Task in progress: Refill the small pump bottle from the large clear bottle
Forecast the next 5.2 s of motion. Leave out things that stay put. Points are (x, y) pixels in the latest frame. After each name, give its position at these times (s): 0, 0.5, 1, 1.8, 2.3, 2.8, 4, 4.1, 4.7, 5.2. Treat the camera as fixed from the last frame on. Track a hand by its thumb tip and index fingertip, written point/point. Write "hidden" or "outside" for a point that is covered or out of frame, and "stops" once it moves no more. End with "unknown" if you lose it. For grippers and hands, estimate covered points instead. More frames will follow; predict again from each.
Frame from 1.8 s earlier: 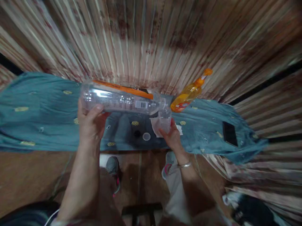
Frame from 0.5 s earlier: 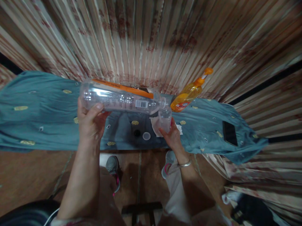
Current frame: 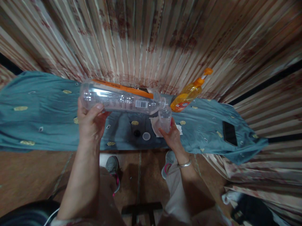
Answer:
left hand: (106, 105)/(92, 95) (106, 106)/(93, 96) (106, 106)/(92, 95) (106, 105)/(92, 96) (105, 106)/(91, 94) (106, 106)/(92, 93) (108, 105)/(92, 87) (108, 105)/(92, 89) (107, 105)/(92, 92) (108, 105)/(93, 93)

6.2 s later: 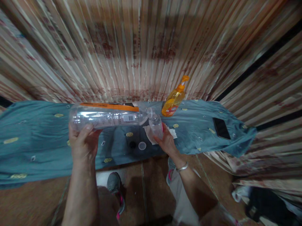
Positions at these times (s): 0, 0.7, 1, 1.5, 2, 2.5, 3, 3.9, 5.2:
left hand: (99, 124)/(75, 107) (99, 124)/(81, 113) (99, 124)/(82, 113) (98, 124)/(83, 114) (98, 124)/(84, 116) (98, 124)/(83, 113) (98, 124)/(85, 116) (98, 124)/(84, 114) (100, 125)/(86, 120)

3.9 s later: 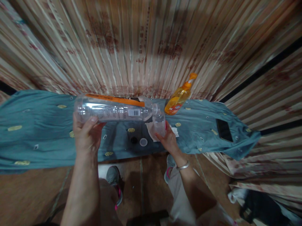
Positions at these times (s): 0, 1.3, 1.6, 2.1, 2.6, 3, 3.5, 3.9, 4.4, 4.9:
left hand: (101, 117)/(87, 106) (102, 118)/(89, 112) (101, 118)/(87, 108) (102, 118)/(88, 108) (102, 117)/(87, 106) (102, 117)/(87, 107) (102, 117)/(88, 110) (102, 117)/(88, 109) (101, 118)/(88, 110) (103, 118)/(89, 113)

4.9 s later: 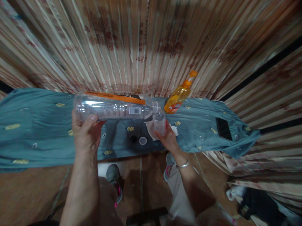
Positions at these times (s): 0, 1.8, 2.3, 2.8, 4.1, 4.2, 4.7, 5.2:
left hand: (102, 116)/(87, 111) (103, 116)/(85, 102) (102, 116)/(86, 102) (102, 115)/(84, 103) (101, 116)/(84, 103) (101, 116)/(84, 104) (101, 116)/(85, 104) (103, 115)/(82, 98)

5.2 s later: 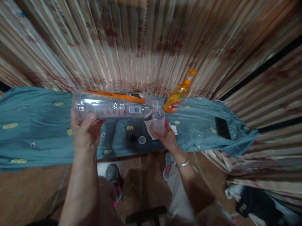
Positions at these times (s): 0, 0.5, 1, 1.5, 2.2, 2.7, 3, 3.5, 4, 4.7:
left hand: (102, 114)/(81, 97) (102, 114)/(83, 102) (101, 114)/(85, 103) (102, 114)/(85, 105) (101, 115)/(87, 108) stops

